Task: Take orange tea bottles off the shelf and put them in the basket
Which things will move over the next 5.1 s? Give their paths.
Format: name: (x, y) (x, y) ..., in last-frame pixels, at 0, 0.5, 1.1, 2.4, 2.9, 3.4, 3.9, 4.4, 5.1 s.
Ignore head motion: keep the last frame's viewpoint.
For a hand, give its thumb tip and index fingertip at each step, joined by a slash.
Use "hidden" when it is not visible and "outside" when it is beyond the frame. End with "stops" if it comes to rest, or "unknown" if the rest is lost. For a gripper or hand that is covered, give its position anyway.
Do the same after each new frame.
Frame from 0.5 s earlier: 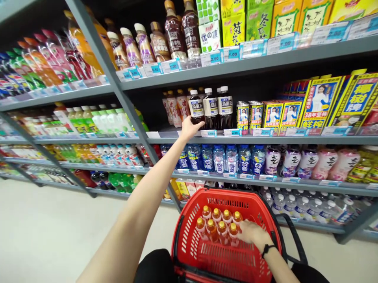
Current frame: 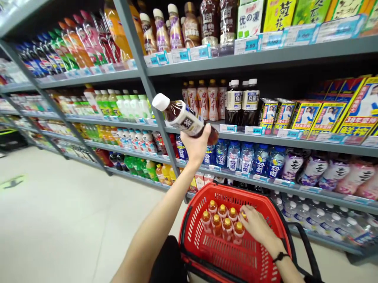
dark oolong tea bottle with white cap: (188, 120) (220, 195) (221, 200) (230, 208) (233, 209) (234, 213) (233, 212) stops
right hand: (242, 215)/(239, 216) (233, 205)/(222, 206) (221, 225)/(229, 210) (222, 228)/(222, 216) (224, 232)/(220, 216) (223, 237)/(222, 216) (222, 235)/(221, 222) (223, 235)/(221, 220) (241, 212)/(226, 223)

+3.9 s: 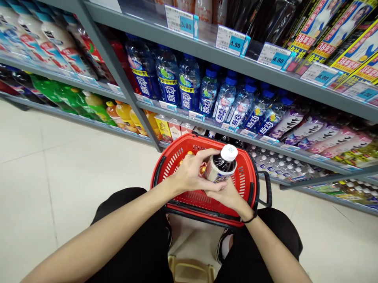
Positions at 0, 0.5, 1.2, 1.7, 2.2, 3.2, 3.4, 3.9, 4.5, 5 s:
dark oolong tea bottle with white cap: (221, 169) (220, 168) (223, 167) (221, 171) (222, 171) (204, 165) (197, 156) (204, 152) (196, 157) (198, 156)
left hand: (224, 185)/(218, 149) (224, 183)/(218, 150) (212, 143)/(214, 140) (213, 147)/(212, 142) (212, 147)/(212, 142) (196, 127)/(202, 136) (184, 120)/(192, 127) (182, 120)/(194, 127) (180, 126)/(180, 127) (178, 125)/(177, 129)
right hand: (203, 191)/(202, 178) (203, 190)/(203, 175) (231, 170)/(210, 181) (233, 178)/(207, 186) (233, 179)/(208, 187) (217, 175)/(199, 188) (216, 173)/(203, 176) (218, 175)/(229, 154) (202, 182)/(215, 162) (214, 180)/(222, 160)

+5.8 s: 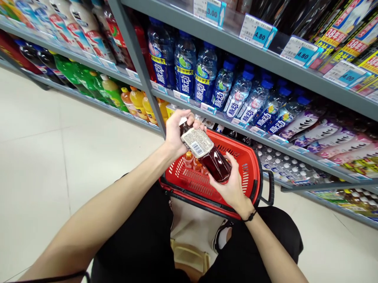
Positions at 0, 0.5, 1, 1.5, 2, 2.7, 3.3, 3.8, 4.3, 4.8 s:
dark oolong tea bottle with white cap: (205, 150) (205, 149) (205, 149) (205, 150) (206, 150) (213, 148) (209, 146) (213, 145) (214, 143) (216, 148)
left hand: (190, 110)/(186, 123) (189, 107)/(186, 121) (189, 106)/(186, 120) (192, 110)/(188, 120) (191, 109)/(191, 120) (187, 107)/(200, 114) (187, 106)/(201, 112) (189, 107)/(201, 114) (190, 107)/(203, 115) (194, 110)/(204, 117)
right hand: (211, 176)/(226, 152) (211, 175)/(217, 158) (211, 175)/(220, 157) (211, 176)/(219, 159) (213, 174)/(219, 162) (235, 160)/(214, 167) (221, 172)/(227, 155) (229, 170)/(242, 152) (228, 167)/(234, 156) (240, 158)/(218, 172)

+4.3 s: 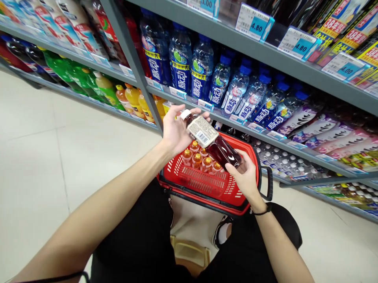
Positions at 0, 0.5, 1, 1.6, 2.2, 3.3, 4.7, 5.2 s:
dark oolong tea bottle with white cap: (211, 140) (214, 144) (209, 143) (209, 142) (208, 142) (211, 146) (208, 149) (207, 150)
left hand: (185, 103)/(199, 111) (190, 106)/(200, 113) (187, 103)/(195, 110) (183, 102)/(192, 109) (184, 103)/(192, 109) (184, 107)/(188, 113) stops
right hand: (225, 164)/(231, 153) (238, 154)/(216, 169) (231, 157)/(223, 159) (222, 166)/(236, 147) (221, 166)/(234, 148) (224, 164)/(232, 150) (226, 162)/(221, 157) (226, 161)/(218, 161)

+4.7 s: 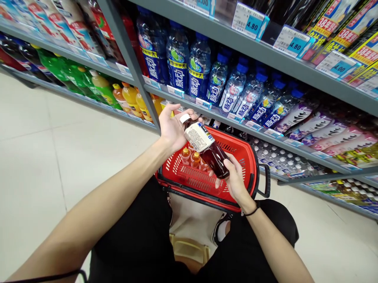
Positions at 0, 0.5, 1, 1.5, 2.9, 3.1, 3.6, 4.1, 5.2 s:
dark oolong tea bottle with white cap: (206, 146) (205, 146) (205, 146) (207, 146) (204, 155) (205, 156) (209, 154) (213, 150) (217, 145)
left hand: (178, 105)/(185, 109) (177, 104)/(183, 109) (179, 104)/(183, 110) (179, 103)/(184, 110) (186, 104)/(179, 122) (190, 109)/(181, 124) (182, 108)/(179, 118) (188, 106)/(187, 117) (186, 106)/(190, 115)
right hand: (224, 159)/(219, 154) (224, 158)/(215, 158) (215, 169)/(225, 149) (220, 166)/(225, 149) (207, 175)/(217, 158) (206, 179)/(214, 159) (214, 173)/(220, 159) (224, 165)/(228, 150) (238, 152)/(228, 156)

